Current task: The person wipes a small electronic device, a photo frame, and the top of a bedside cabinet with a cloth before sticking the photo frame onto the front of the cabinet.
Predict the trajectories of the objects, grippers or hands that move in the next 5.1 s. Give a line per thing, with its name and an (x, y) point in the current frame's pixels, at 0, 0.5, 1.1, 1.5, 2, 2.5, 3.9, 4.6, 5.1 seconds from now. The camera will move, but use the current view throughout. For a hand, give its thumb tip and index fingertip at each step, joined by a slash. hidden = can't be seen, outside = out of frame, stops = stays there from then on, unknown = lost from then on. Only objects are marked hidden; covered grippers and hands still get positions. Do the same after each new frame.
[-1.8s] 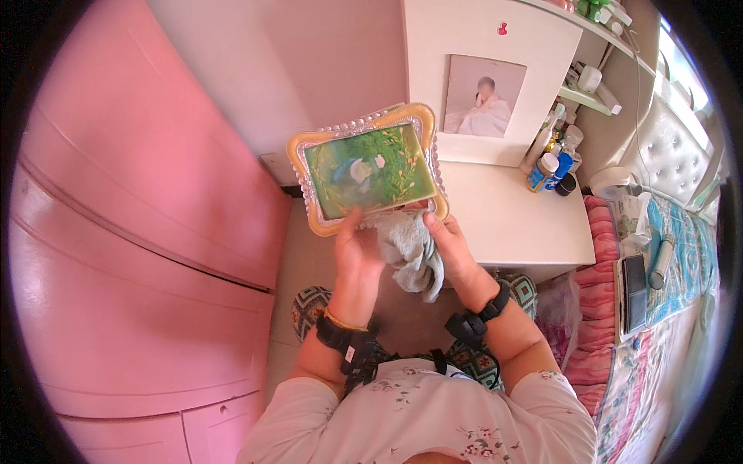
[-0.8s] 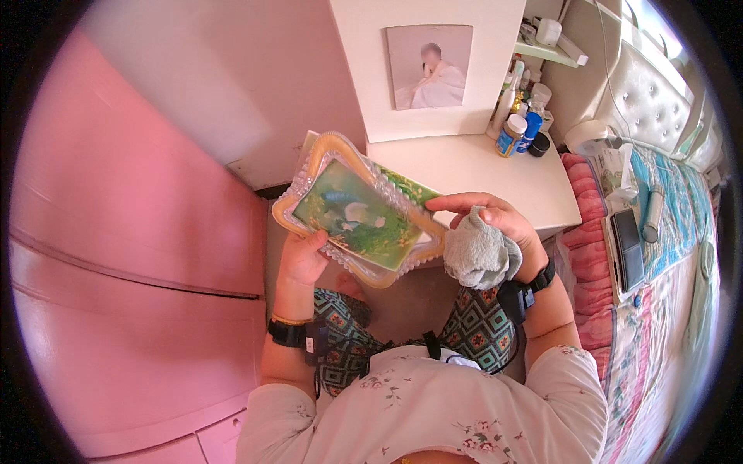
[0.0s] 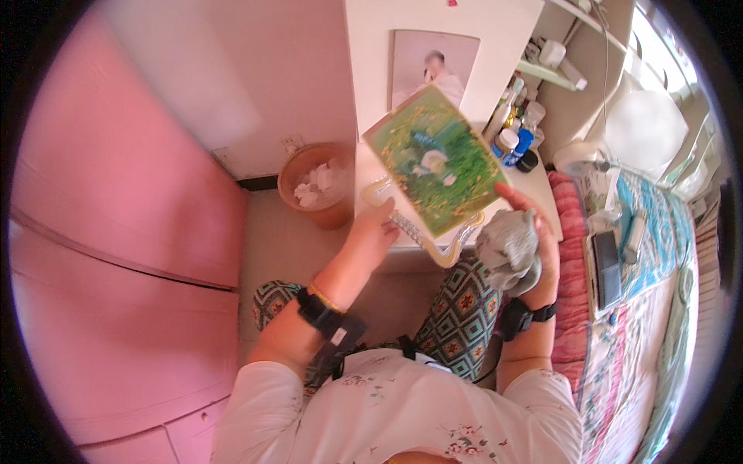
green photo with white back: (435, 160) (286, 224) (302, 217) (258, 238) (247, 213) (257, 208) (277, 222) (233, 196) (231, 198)
gray-green cloth: (509, 248) (366, 285) (220, 257) (323, 152) (263, 251) (330, 276) (307, 147) (283, 228) (415, 185)
left hand: (391, 200)/(394, 199) (254, 223)/(290, 213) (276, 255)/(273, 220) (246, 262)/(246, 224) (192, 238)/(217, 202) (202, 243)/(223, 201) (244, 219)/(266, 192) (190, 216)/(207, 186) (188, 222)/(207, 184)
right hand: (541, 219)/(503, 196) (376, 284)/(352, 250) (258, 272)/(223, 251) (328, 137)/(329, 114) (295, 265)/(268, 250) (297, 238)/(292, 231) (324, 167)/(310, 131) (318, 248)/(294, 229) (422, 171)/(417, 148)

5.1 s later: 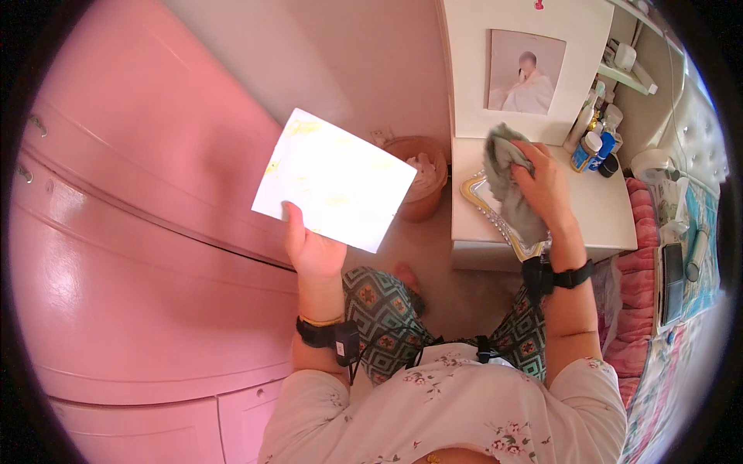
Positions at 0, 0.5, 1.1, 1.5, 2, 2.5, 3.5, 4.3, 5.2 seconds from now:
green photo with white back: (333, 180) (450, 130) (541, 88) (537, 69) (531, 66) (530, 65) (533, 62) (523, 67) (523, 69)
gray-green cloth: (511, 180) (526, 200) stops
left hand: (286, 200)/(306, 165) (380, 166)/(411, 133) (491, 95)/(493, 79) (482, 73)/(488, 61) (480, 71)/(485, 60) (484, 73)/(489, 58) (485, 69)/(494, 45) (489, 76)/(496, 45) (494, 112)/(499, 75)
right hand: (517, 166)/(511, 143) (456, 215)/(459, 159) (554, 103)/(548, 98) (549, 75)/(557, 85) (547, 66)/(556, 78) (547, 64)/(557, 79) (547, 86)/(539, 58) (524, 118)/(528, 121) (537, 127)/(529, 113)

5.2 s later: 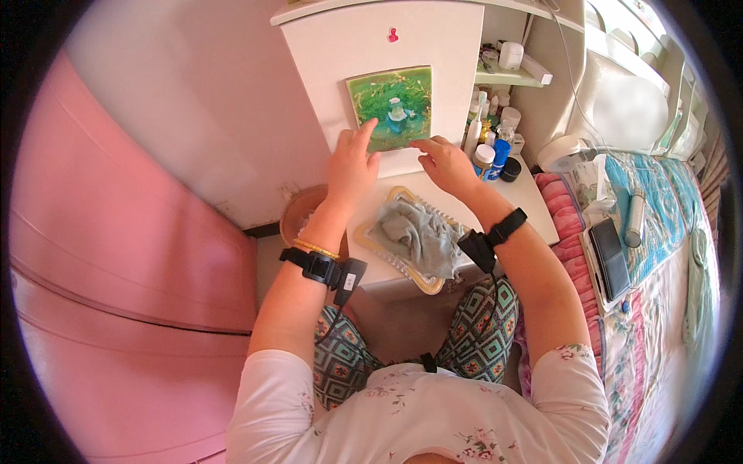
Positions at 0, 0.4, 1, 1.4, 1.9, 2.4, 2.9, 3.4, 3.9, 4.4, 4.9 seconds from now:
gold and silver beaded photo frame: (412, 239) (412, 239) (412, 239) (412, 239) (412, 239) (383, 253) (267, 293) (259, 272) (266, 252) (288, 244) (285, 245)
gray-green cloth: (418, 235) (418, 235) (418, 235) (418, 235) (480, 213) (434, 223) (368, 269) (388, 196) (384, 298) (536, 205) (489, 222)
left hand: (376, 156)/(374, 119) (387, 148)/(383, 113) (386, 146)/(382, 109) (389, 148)/(380, 112) (366, 214)/(360, 199) (348, 243)/(350, 228) (227, 308)/(222, 290) (223, 297)/(219, 284) (217, 283)/(214, 264) (234, 269)/(230, 250) (237, 270)/(236, 255)
right hand: (424, 158)/(415, 145) (417, 152)/(403, 142) (434, 105)/(432, 78) (422, 232)/(422, 198) (487, 214)/(482, 193) (452, 227)/(446, 195) (405, 258)/(388, 241) (390, 216)/(392, 191) (404, 293)/(393, 283) (546, 198)/(559, 185) (486, 229)/(485, 209)

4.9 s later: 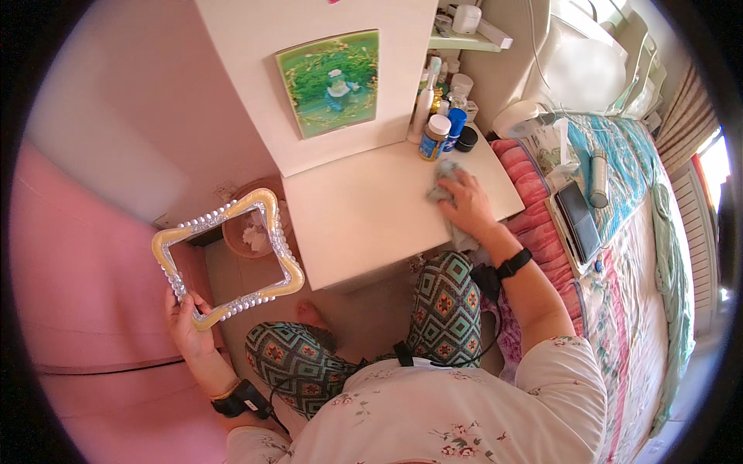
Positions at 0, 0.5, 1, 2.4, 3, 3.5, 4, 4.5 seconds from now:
gold and silver beaded photo frame: (228, 259) (213, 269) (208, 275) (263, 237) (327, 180) (352, 124) (338, 85) (333, 84)
gray-green cloth: (450, 197) (398, 181) (302, 222) (490, 185) (416, 226) stops
left hand: (184, 295)/(180, 278) (181, 307)/(176, 292) (182, 313)/(176, 299) (207, 272)/(202, 247) (271, 226)/(257, 199) (307, 197)/(279, 179) (296, 103)/(275, 86) (294, 100)/(273, 89)
right hand: (445, 204)/(441, 183) (388, 176)/(390, 161) (306, 209)/(299, 195) (477, 183)/(482, 176) (398, 207)/(395, 184) (422, 122)/(411, 123) (389, 59)/(395, 46) (384, 60)/(403, 47)

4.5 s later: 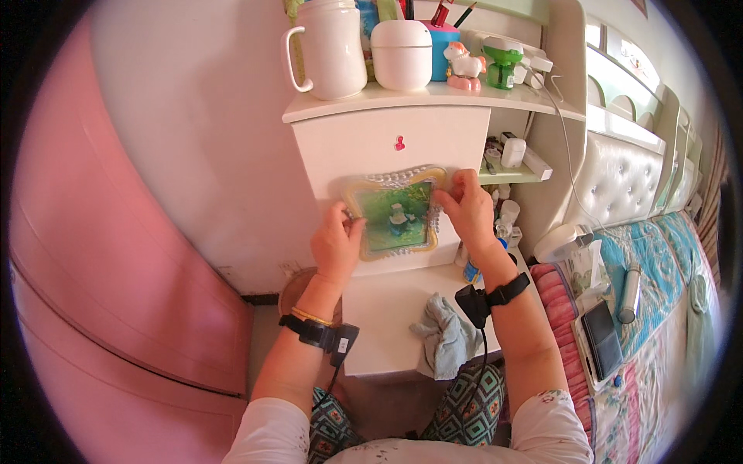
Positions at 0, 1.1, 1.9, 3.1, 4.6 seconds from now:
gray-green cloth: (445, 336) (445, 336) (445, 336) (445, 336) (488, 340)
black tablet stacked on white pad: (601, 342) (601, 342) (601, 342) (529, 340) (380, 293)
right hand: (439, 195)/(456, 183) (437, 208)/(450, 214) (537, 301)/(529, 308) (566, 357)/(561, 346) (486, 310)/(491, 300)

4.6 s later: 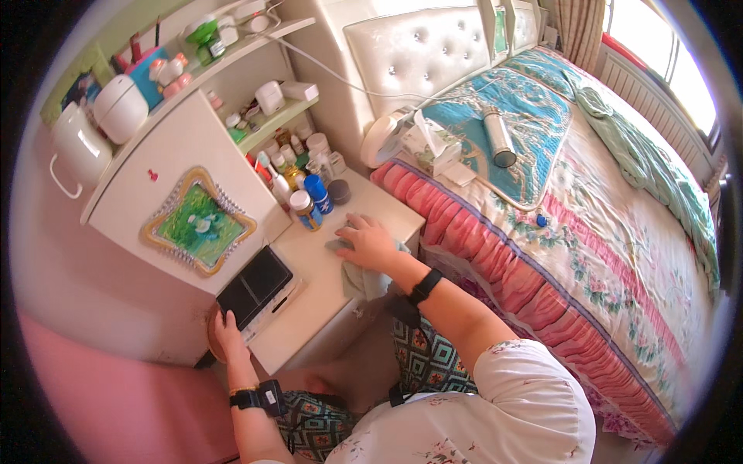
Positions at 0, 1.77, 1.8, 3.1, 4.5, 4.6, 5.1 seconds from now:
gray-green cloth: (369, 267) (363, 248) stops
tissue pack: (430, 146) (235, 282) (232, 285) (237, 278) stops
silver thermos: (498, 138) (498, 138) (498, 138) (451, 141) (361, 176) stops
pill bottle with white cap: (305, 210) (305, 210) (305, 210) (305, 210) (291, 220) (283, 224) (277, 216)
left hand: (227, 310)/(220, 308) (239, 310)/(223, 302) (235, 310)/(219, 302) (270, 305)/(256, 296) (308, 223)/(286, 218) (302, 226)/(282, 224) (312, 214)/(298, 193)
right hand: (348, 243)/(347, 231) (274, 282)/(244, 248) (273, 280)/(245, 245) (449, 157)/(444, 149) (361, 207)/(364, 177) (359, 207)/(363, 178) (366, 202)/(366, 176)

